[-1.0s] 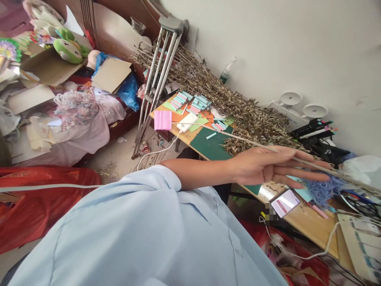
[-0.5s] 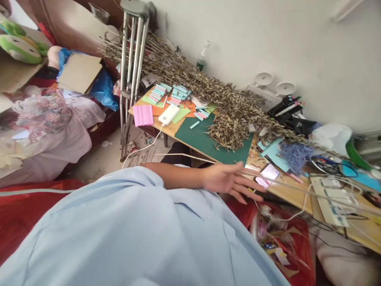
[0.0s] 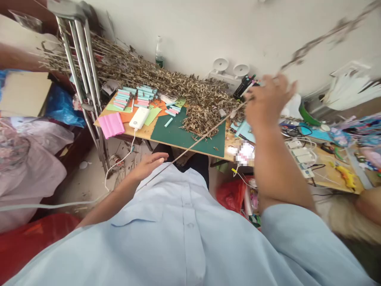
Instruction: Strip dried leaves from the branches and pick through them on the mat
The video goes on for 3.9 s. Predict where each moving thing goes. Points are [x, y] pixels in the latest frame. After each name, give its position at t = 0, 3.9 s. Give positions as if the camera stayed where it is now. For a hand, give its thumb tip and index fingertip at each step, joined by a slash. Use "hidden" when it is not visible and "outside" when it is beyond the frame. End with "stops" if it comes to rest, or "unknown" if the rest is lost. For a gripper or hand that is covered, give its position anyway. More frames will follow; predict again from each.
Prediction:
left hand: [165, 161]/[168, 156] [139, 172]/[139, 172]
right hand: [254, 90]/[254, 91] [218, 117]/[218, 114]

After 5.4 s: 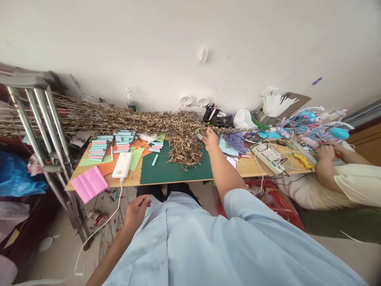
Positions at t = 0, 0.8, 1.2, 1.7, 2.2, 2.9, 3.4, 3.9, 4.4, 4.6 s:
bundle of leafy dried branches: [134, 121] [142, 113] [133, 116] stops
left hand: [150, 197]/[151, 198] [156, 186]/[155, 189] [150, 192]/[152, 196] [160, 186]/[161, 191] [173, 171]/[174, 167] [175, 152]/[178, 151] [175, 145]/[177, 145] [174, 159]/[176, 156] [171, 164]/[173, 165] [170, 164]/[172, 166]
right hand: [207, 129]/[207, 127] [208, 106]/[211, 101] [202, 109]/[203, 104] [197, 127]/[197, 122] [189, 156]/[186, 148] [188, 152]/[187, 144] [193, 172]/[187, 168] [197, 168]/[192, 165] [184, 170]/[180, 169] [185, 170]/[181, 170]

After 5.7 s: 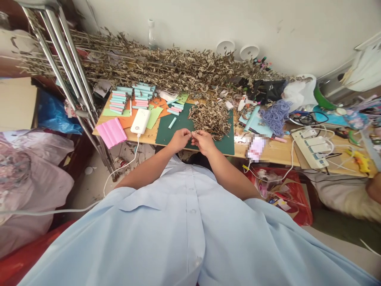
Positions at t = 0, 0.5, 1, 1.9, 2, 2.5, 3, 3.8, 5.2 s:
small dried twig: [193, 133] [185, 135] [178, 148] [184, 134] [183, 134] hidden hidden hidden hidden
left hand: [191, 135]/[190, 138] [185, 135]/[183, 138] [178, 149]/[175, 153] [183, 137]/[184, 139] [183, 137]/[183, 141] [168, 160]/[165, 164] [147, 172]/[145, 171] [186, 136]/[185, 139] [189, 124]/[191, 125]
right hand: [190, 131]/[194, 134] [197, 124]/[200, 129] [193, 123]/[191, 118] [190, 141]/[193, 144] [194, 142]/[195, 145] [200, 152]/[199, 152] [195, 130]/[191, 126] [192, 122]/[192, 118] [187, 120]/[189, 121]

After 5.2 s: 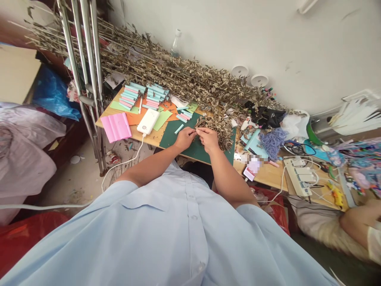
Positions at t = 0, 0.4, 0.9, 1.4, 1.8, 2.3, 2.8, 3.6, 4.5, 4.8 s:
right hand: [196, 129]/[197, 130] [208, 124]/[207, 128] [196, 156]/[196, 156] [198, 129]/[198, 129] [199, 128]/[198, 129] [206, 128]/[204, 132] [198, 164]/[196, 162] [199, 157]/[195, 153] [203, 140]/[203, 140] [206, 140]/[203, 140]

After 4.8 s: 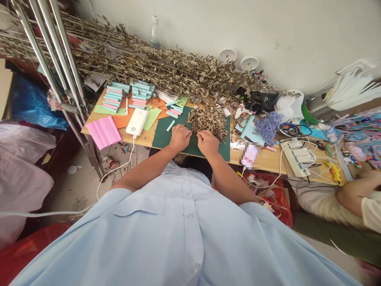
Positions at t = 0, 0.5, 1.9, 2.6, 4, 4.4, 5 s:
left hand: [191, 134]/[192, 137] [193, 131]/[193, 133] [188, 130]/[190, 133] [188, 129]/[190, 130] [188, 128]/[188, 133] [188, 129]/[188, 134] [186, 127]/[186, 132]
right hand: [199, 135]/[196, 134] [195, 135]/[194, 134] [201, 119]/[199, 125] [196, 121]/[198, 127] [189, 127]/[191, 130] [191, 125]/[193, 129] [192, 125]/[192, 123]

